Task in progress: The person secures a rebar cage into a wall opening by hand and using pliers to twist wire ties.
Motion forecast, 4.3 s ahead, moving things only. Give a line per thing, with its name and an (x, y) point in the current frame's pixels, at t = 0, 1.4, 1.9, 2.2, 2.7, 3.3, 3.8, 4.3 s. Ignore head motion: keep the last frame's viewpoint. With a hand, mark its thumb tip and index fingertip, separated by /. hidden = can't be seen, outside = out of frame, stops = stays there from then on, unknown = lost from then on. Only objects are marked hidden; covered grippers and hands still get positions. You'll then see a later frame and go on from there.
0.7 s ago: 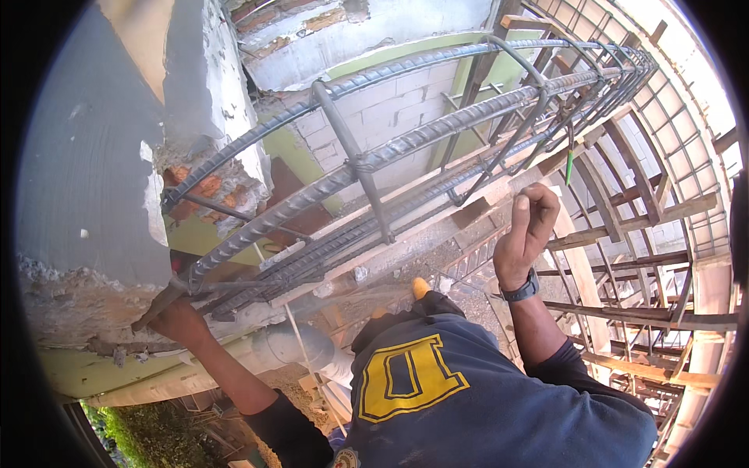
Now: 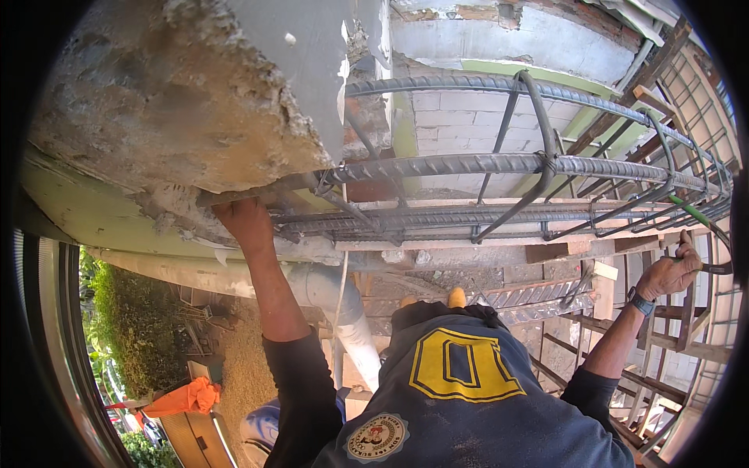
green-handled pliers: (695, 214) (387, 192) hidden hidden hidden hidden hidden hidden
left hand: (244, 179)/(243, 172) (258, 159)/(246, 143) (262, 168)/(254, 155) (256, 165)/(252, 156) (263, 166)/(251, 149) (266, 167)/(246, 150) (262, 169)/(245, 150) (263, 161)/(247, 144)
right hand: (696, 256)/(679, 253) (416, 217)/(404, 197) (379, 200)/(383, 191) (384, 201)/(379, 187) (370, 181)/(393, 164) (390, 165)/(416, 156) (382, 165)/(404, 151) (388, 180)/(379, 153)

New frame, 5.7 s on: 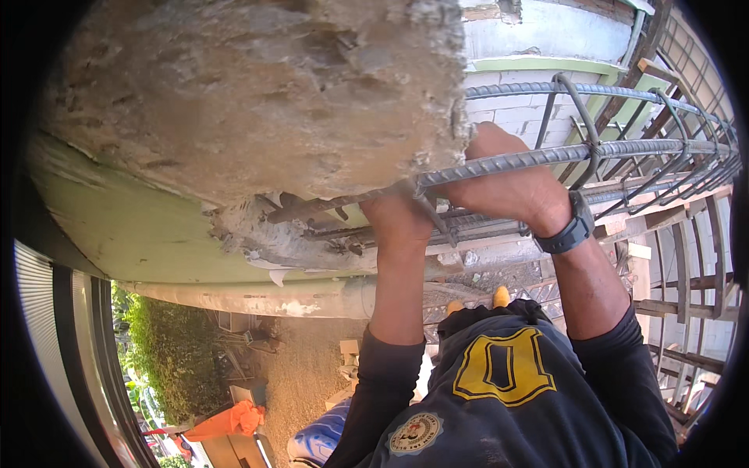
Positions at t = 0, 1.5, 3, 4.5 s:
green-handled pliers: hidden (458, 188) (467, 193) (442, 202)
left hand: (359, 150)/(389, 141) (375, 177)/(405, 145) (392, 155)/(405, 138) (373, 187)/(401, 157)
right hand: (433, 180)/(448, 157) (458, 207)/(451, 203) (486, 200)/(482, 162) (456, 238)/(463, 234)

